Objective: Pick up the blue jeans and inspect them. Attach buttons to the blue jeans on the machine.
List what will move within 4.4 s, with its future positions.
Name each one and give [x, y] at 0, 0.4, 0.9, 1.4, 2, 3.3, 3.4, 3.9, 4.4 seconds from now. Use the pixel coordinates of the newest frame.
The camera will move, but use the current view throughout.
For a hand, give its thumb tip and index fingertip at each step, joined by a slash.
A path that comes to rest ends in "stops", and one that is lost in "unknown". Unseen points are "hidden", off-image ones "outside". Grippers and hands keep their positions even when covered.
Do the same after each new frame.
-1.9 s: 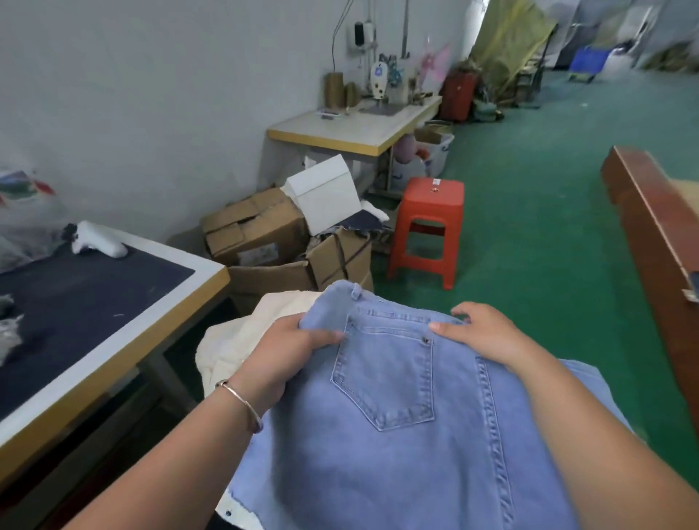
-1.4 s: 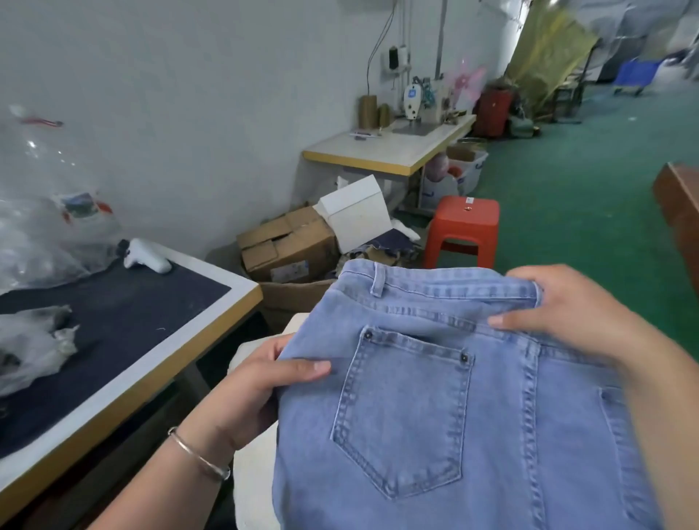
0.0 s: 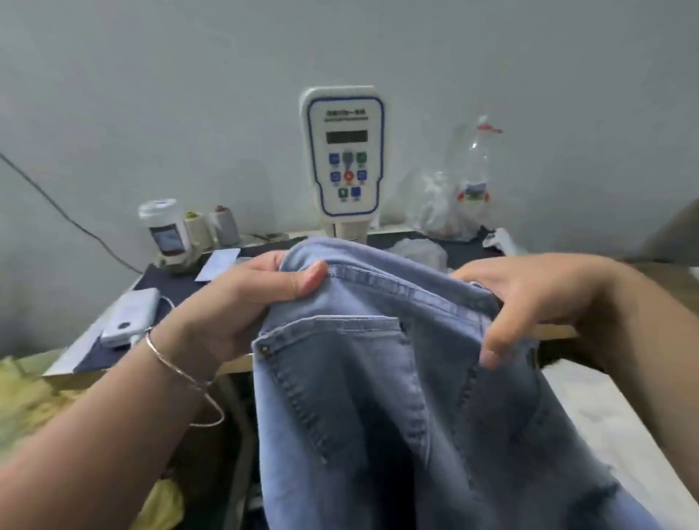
light blue denim shorts: [415, 399] [268, 396] [266, 380] [289, 370] [290, 378] stops
left hand: [339, 282]/[356, 282] [172, 276]/[222, 283] [212, 313]/[212, 307] [264, 318]/[259, 314] [269, 314]/[262, 318] [268, 315]/[256, 318] stops
right hand: [489, 364]/[440, 340] [348, 324]/[311, 295] [402, 305]/[396, 302] [432, 278]/[421, 278] [417, 276]/[418, 278] [358, 297]/[357, 299] [354, 297]/[352, 300] [351, 295]/[351, 294] [350, 295]/[347, 296]

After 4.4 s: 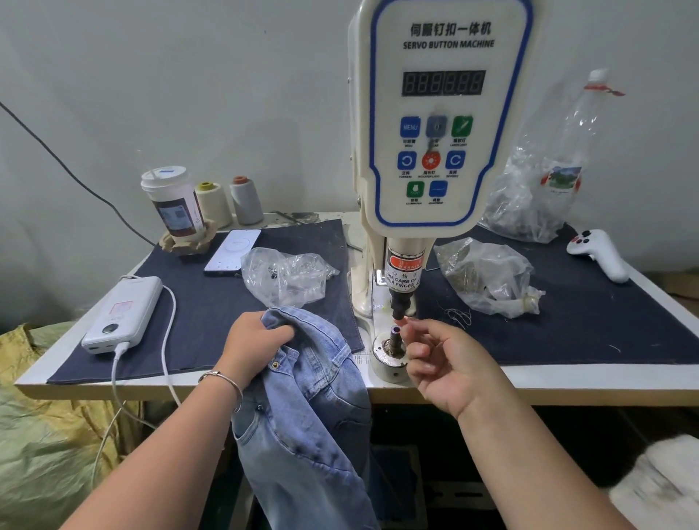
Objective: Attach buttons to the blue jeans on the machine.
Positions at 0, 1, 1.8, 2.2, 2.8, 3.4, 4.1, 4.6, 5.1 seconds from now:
light blue denim shorts: [306, 421] [298, 413] [287, 401] [283, 398] [282, 396] [285, 416] [301, 418] stops
left hand: [287, 332]/[267, 339] [276, 331]/[280, 337] [273, 327]/[272, 333] [272, 322]/[274, 330] [273, 322]/[272, 334] [273, 325]/[275, 329] [276, 328]/[285, 330] stops
right hand: [399, 326]/[393, 325] [317, 320]/[313, 324] [288, 267]/[288, 253] [288, 267]/[288, 252] [285, 272]/[284, 258] [256, 278]/[264, 285] [409, 319]/[414, 325] [398, 321]/[407, 321] [396, 324]/[403, 319]

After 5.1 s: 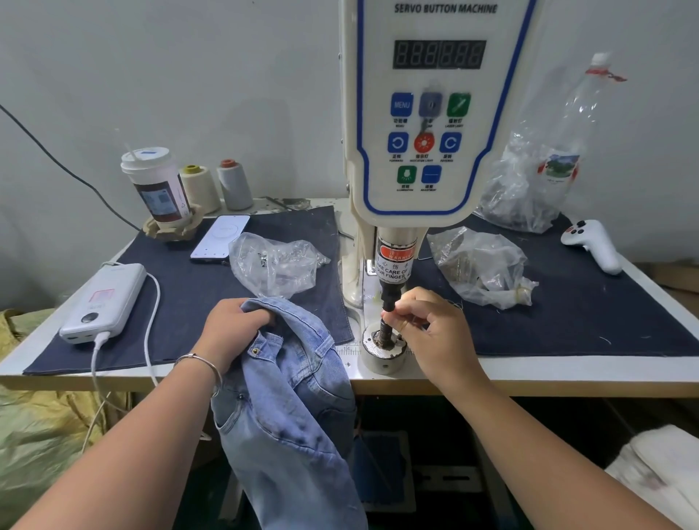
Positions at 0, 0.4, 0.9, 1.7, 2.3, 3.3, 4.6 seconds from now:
light blue denim shorts: [286, 410] [290, 410] [301, 448] [355, 481] [377, 519] [443, 517] [391, 422]
left hand: [265, 319]/[271, 319] [268, 319]/[272, 321] [314, 365]/[326, 364] [309, 325]/[327, 346] [396, 355]/[397, 383] [419, 447]/[412, 444] [356, 320]/[350, 343]
right hand: [386, 315]/[394, 311] [393, 315]/[393, 315] [402, 367]/[406, 389] [433, 418]/[451, 436] [420, 475]/[418, 434] [459, 366]/[474, 393] [414, 314]/[414, 330]

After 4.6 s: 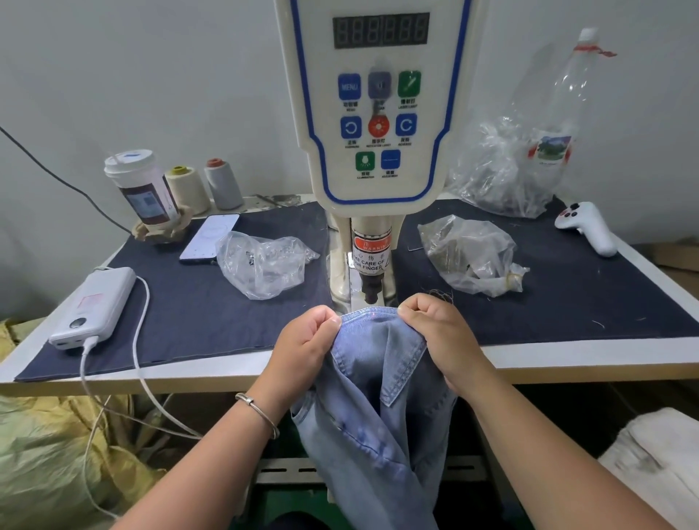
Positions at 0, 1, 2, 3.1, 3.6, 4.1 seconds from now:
light blue denim shorts: [377, 415] [375, 414] [374, 408] [376, 456] outside outside
small metal button cap: hidden hidden hidden [360, 376] [336, 501] hidden
left hand: [339, 314]/[334, 337] [339, 320]/[334, 341] [338, 321]/[335, 342] [325, 354]/[321, 380] [380, 412]/[379, 453] [271, 324]/[323, 400]
right hand: [400, 306]/[399, 322] [401, 314]/[403, 326] [402, 316]/[405, 328] [403, 358]/[407, 380] [379, 459]/[388, 475] [381, 444]/[337, 364]

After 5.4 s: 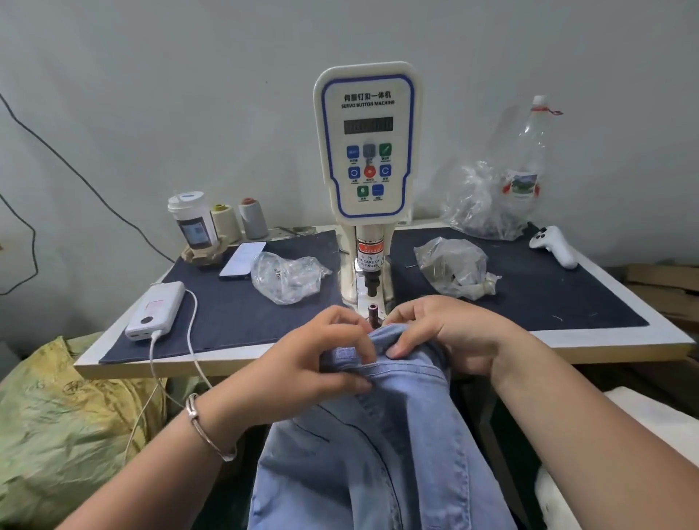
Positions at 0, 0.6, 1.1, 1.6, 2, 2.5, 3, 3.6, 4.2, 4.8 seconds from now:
light blue denim shorts: [382, 443] [334, 399] [338, 391] [336, 384] [335, 382] [335, 388] [337, 387] [335, 388] [337, 390] [323, 392]
small metal button cap: hidden hidden hidden hidden hidden [390, 296] [377, 295] [372, 298] [371, 295] hidden
left hand: [370, 382]/[371, 372] [287, 291]/[290, 306] [310, 310]/[298, 319] [306, 309]/[296, 319] [307, 308]/[294, 319] [307, 309]/[294, 320] [308, 308]/[294, 319] [307, 308]/[294, 319] [308, 309]/[294, 320] [302, 305]/[297, 316]
right hand: [390, 362]/[376, 343] [470, 295]/[457, 290] [449, 281]/[449, 283] [453, 280]/[458, 280] [456, 270]/[456, 274] [392, 299]/[392, 292] [379, 301]/[376, 292] [376, 299]/[377, 291] [385, 300]/[386, 287] [288, 264]/[275, 264]

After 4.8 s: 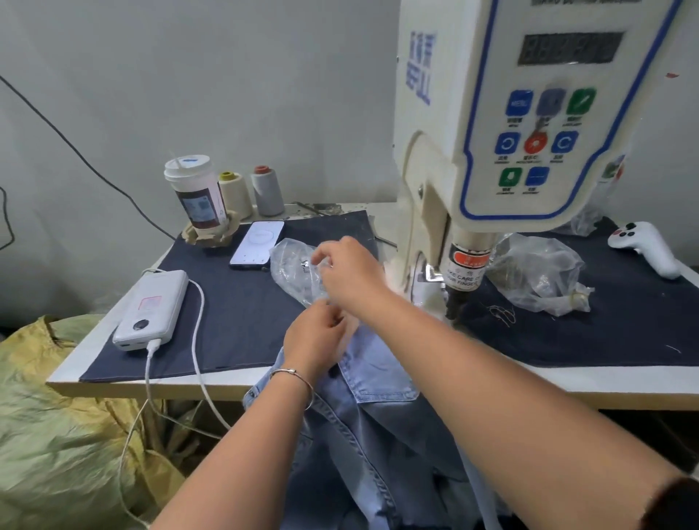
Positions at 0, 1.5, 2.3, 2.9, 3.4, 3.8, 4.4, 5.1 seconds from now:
light blue denim shorts: [371, 432] [369, 438] [392, 429] [387, 433] [381, 433] outside outside outside
left hand: [341, 313]/[336, 329] [348, 318]/[353, 334] [345, 317]/[340, 337] [345, 317]/[336, 338] [357, 321]/[337, 335] [472, 514]/outside outside [490, 400]/[489, 467]
right hand: [327, 262]/[310, 260] [343, 326]/[345, 326] [450, 322]/[457, 322] [448, 324]/[452, 321] [493, 334]/[492, 337] [488, 469]/[461, 452] outside [606, 397]/[602, 413]

